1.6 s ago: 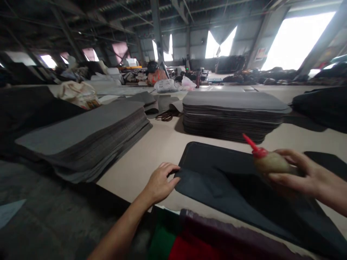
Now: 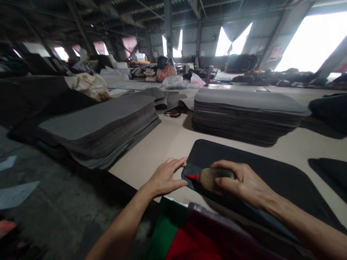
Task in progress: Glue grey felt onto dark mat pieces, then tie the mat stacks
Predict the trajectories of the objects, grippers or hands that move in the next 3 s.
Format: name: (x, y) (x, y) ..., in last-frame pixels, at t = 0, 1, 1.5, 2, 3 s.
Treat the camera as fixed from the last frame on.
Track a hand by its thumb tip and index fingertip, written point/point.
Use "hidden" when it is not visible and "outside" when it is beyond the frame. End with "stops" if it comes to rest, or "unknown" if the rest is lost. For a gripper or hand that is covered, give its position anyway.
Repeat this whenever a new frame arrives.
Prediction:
glue bottle with red nozzle: (214, 179) (215, 173) (227, 176) (275, 191) (253, 183)
left hand: (187, 183)/(188, 158) (186, 184)/(189, 171) stops
right hand: (220, 179)/(211, 171) (221, 171)/(210, 167) (230, 172)/(221, 169) (279, 188)/(264, 184) (257, 178)/(245, 176)

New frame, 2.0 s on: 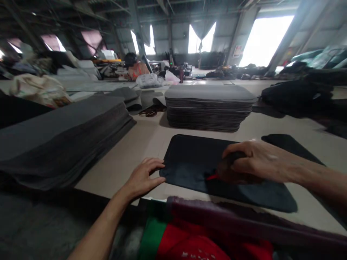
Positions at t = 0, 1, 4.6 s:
glue bottle with red nozzle: (230, 169) (213, 166) hidden
grey felt sheet: (61, 121) (61, 121) (21, 143)
left hand: (164, 178)/(165, 169) (164, 179)/(165, 168) outside
right hand: (236, 166)/(226, 165) (219, 161)/(211, 162) (156, 139)/(157, 145)

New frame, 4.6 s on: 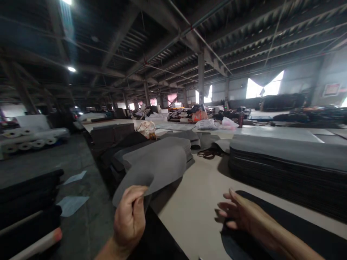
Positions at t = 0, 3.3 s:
grey felt sheet: (155, 165) (310, 218)
left hand: (138, 199)/(142, 193) (244, 186)/(235, 176)
right hand: (224, 188)/(221, 193) outside

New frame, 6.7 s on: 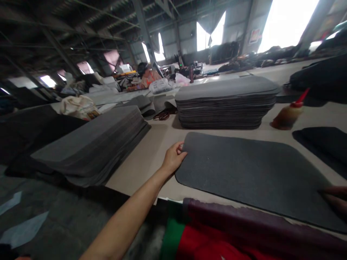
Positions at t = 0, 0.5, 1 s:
grey felt sheet: (252, 173) (251, 173) (244, 170)
left hand: (186, 153)/(185, 143) (185, 155)/(183, 143) (203, 147)/(205, 140)

